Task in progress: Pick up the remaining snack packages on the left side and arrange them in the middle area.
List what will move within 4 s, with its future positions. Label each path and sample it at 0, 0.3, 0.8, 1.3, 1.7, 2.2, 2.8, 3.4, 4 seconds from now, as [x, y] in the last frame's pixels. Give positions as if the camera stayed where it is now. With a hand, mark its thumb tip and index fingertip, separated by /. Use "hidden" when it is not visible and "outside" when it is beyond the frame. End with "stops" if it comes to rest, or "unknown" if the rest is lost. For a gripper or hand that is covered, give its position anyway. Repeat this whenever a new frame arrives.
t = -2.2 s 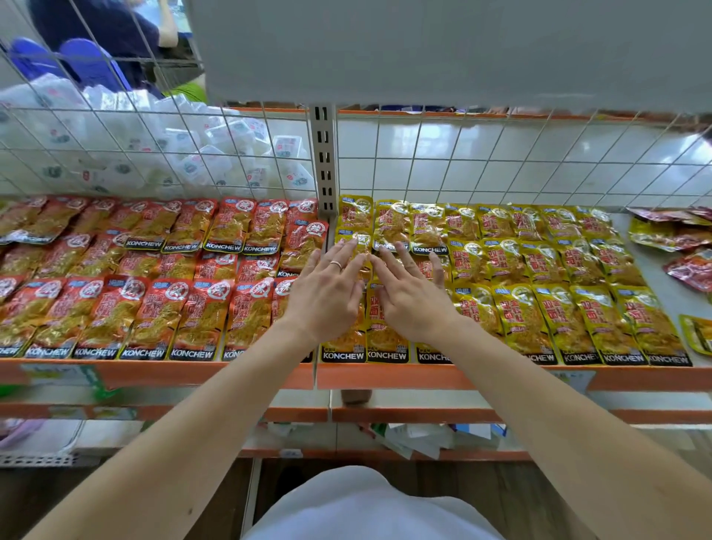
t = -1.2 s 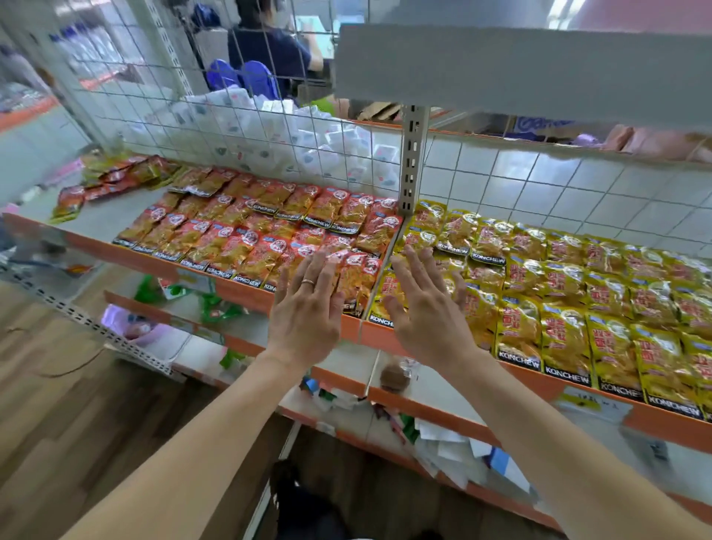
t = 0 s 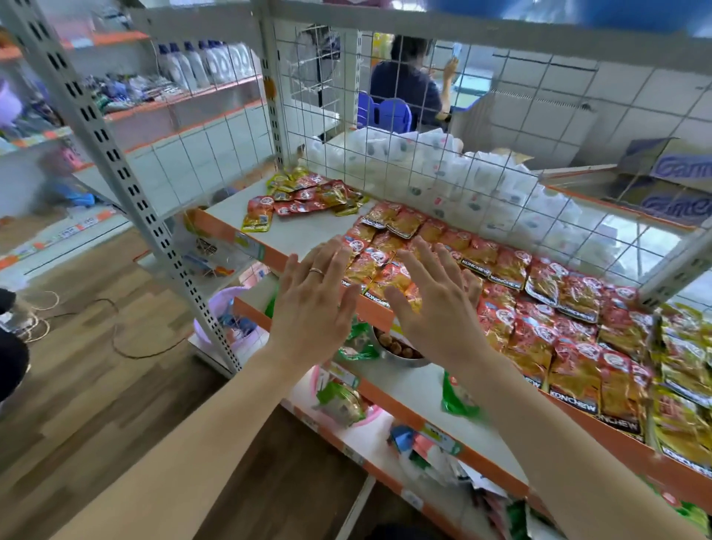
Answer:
left hand: [356, 282]/[345, 254] [376, 257]/[365, 235] [395, 251]/[379, 230] [344, 250]/[331, 231] [289, 228]/[283, 213] [260, 194]/[259, 185] [256, 191]/[256, 185] [259, 193]/[260, 191] [300, 164]/[288, 163]
right hand: [385, 284]/[398, 247] [407, 254]/[415, 224] [416, 247]/[421, 217] [367, 243]/[372, 216] [301, 211]/[312, 190] [273, 193]/[284, 178] [275, 189]/[285, 187] [316, 192]/[324, 177] [325, 181]/[327, 181]

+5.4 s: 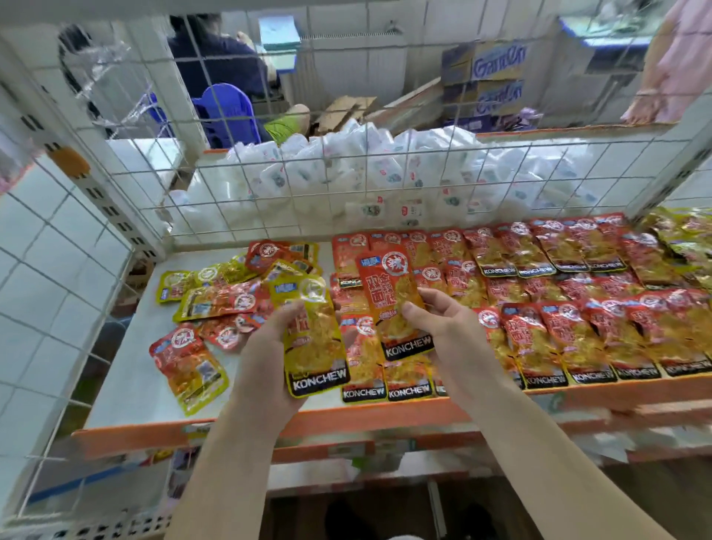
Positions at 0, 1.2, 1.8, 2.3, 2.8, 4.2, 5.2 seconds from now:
red KONCHEW snack packet: [394, 303] [533, 313] [455, 261] [451, 252] [486, 251] [486, 251] hidden
yellow KONCHEW snack packet: [309, 335] [462, 330] [403, 268] [412, 279] [473, 292] outside outside
left hand: [307, 301]/[331, 300] [481, 320]/[473, 318] [410, 261]/[408, 262] [418, 273]/[417, 269] [482, 283]/[478, 276] outside outside
right hand: [400, 305]/[399, 292] [559, 319]/[557, 303] [464, 256]/[475, 230] [451, 269]/[443, 252] [523, 285]/[515, 253] outside outside

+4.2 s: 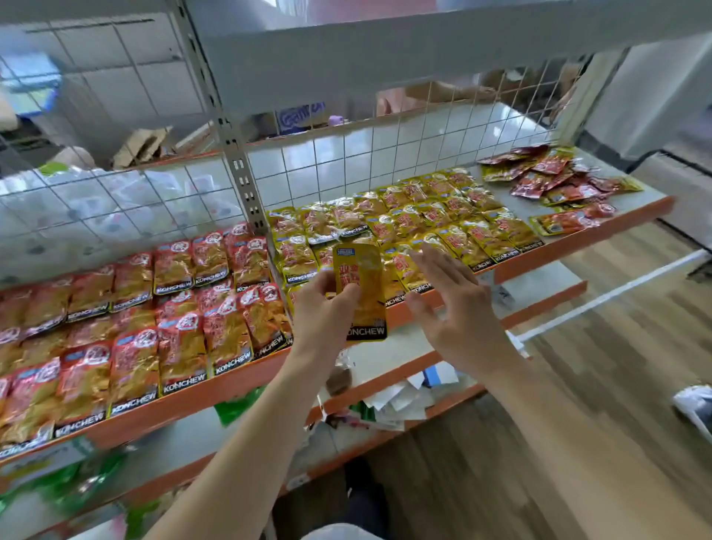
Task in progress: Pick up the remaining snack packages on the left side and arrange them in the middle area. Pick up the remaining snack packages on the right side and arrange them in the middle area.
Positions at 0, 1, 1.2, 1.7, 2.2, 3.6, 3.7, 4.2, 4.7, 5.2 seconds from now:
yellow KONCHEW snack packet: [360, 292] [380, 214] [377, 211] stops
left hand: [357, 286]/[359, 279] [384, 208]/[375, 192] [382, 204]/[371, 190] [396, 222]/[382, 205] [394, 215]/[378, 198] [445, 220]/[425, 192] [451, 221]/[429, 192] [506, 252]/[475, 220] [556, 227]/[516, 199] [606, 194]/[570, 175]
right hand: [407, 293]/[409, 250] [413, 217]/[405, 192] [412, 214]/[402, 192] [397, 219]/[387, 199] [401, 218]/[393, 199] [457, 210]/[445, 181] [465, 214]/[451, 185] [523, 239]/[507, 206] [564, 224]/[543, 194] [606, 192]/[586, 172]

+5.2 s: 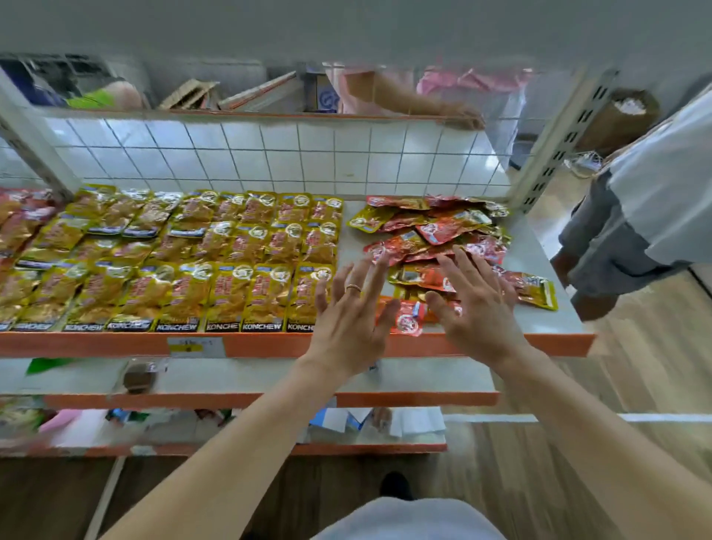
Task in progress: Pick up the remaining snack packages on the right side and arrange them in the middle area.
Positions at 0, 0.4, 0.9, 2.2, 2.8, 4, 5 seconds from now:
red KONCHEW snack packet: [527, 288] [513, 285] [526, 278] [455, 268] [329, 312] outside outside
yellow KONCHEW snack packet: [373, 218] [373, 218] [373, 218] [378, 235] [248, 353] outside outside
left hand: [397, 298]/[384, 251] [429, 306]/[414, 269] [442, 313]/[418, 276] [350, 208]/[351, 203] [241, 342]/[224, 329] outside outside
right hand: [429, 294]/[437, 255] [504, 307]/[504, 274] [537, 268]/[530, 268] [474, 256]/[460, 249] [333, 308]/[326, 295] outside outside

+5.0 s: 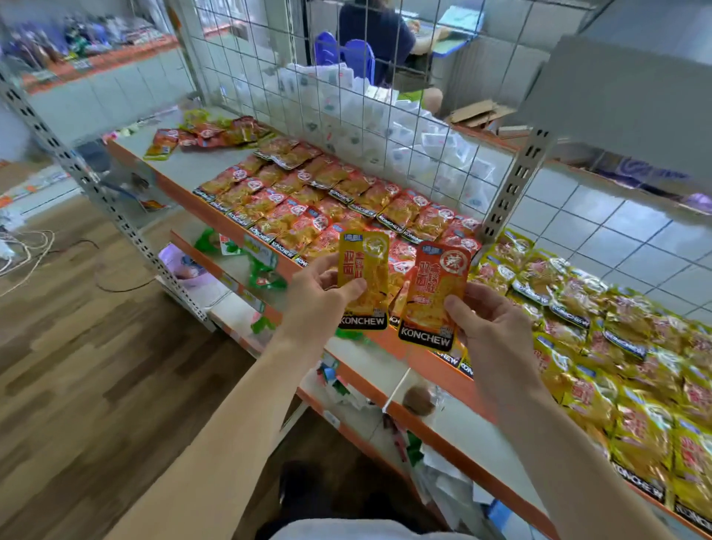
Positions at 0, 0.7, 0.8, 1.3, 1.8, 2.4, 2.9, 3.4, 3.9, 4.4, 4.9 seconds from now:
red KONCHEW snack packet: [434, 296] [437, 235] [434, 232] [450, 239] [449, 252] stops
yellow KONCHEW snack packet: [363, 279] [380, 215] [378, 211] [379, 219] [453, 274] [525, 302] stops
left hand: [368, 280]/[360, 257] [377, 216]/[377, 195] [376, 210]/[379, 191] [375, 218]/[382, 202] [449, 270]/[469, 229] [529, 308]/[539, 280] [512, 307]/[522, 287] [486, 325]/[494, 299] [480, 329]/[483, 307] [469, 327]/[473, 302] [471, 327]/[476, 301]
right hand: [445, 298]/[448, 285] [435, 228]/[442, 223] [433, 226]/[438, 221] [425, 234]/[461, 217] [490, 295]/[529, 266] [560, 333]/[593, 296] [520, 325]/[538, 292] [498, 332]/[513, 304] [489, 338]/[516, 306] stops

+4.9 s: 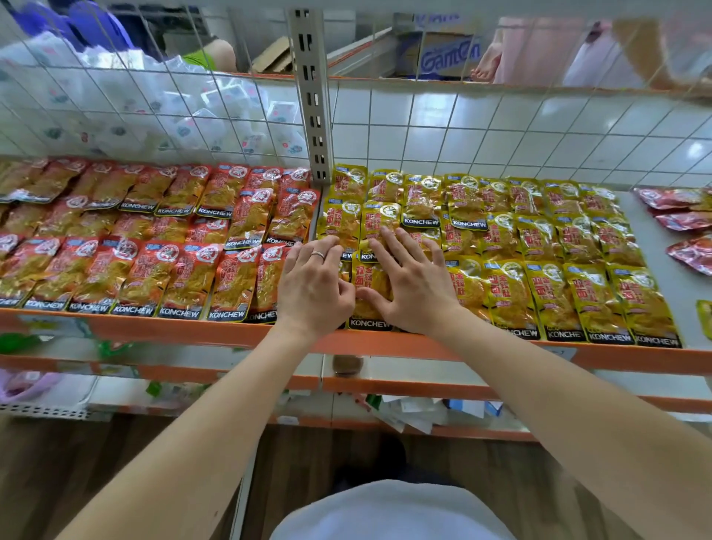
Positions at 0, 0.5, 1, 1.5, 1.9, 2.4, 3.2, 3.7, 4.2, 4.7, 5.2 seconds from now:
red KONCHEW snack packet: outside outside outside outside outside outside outside [581, 283] [369, 362] [132, 461] [95, 415]
red KONCHEW snack packet: hidden outside outside outside outside outside outside outside [457, 356] [239, 442] [176, 387]
left hand: [342, 281]/[337, 252] [378, 270]/[378, 242] [535, 284]/[536, 257] outside outside outside outside [593, 291]/[580, 277] [370, 367]/[357, 355] [120, 477]/[104, 468] [81, 417]/[57, 411]
right hand: [359, 286]/[374, 239] [428, 275]/[459, 219] [586, 300]/[672, 240] outside outside outside outside outside/[670, 276] [463, 347]/[455, 317] [237, 434]/[251, 384] [178, 370]/[180, 351]

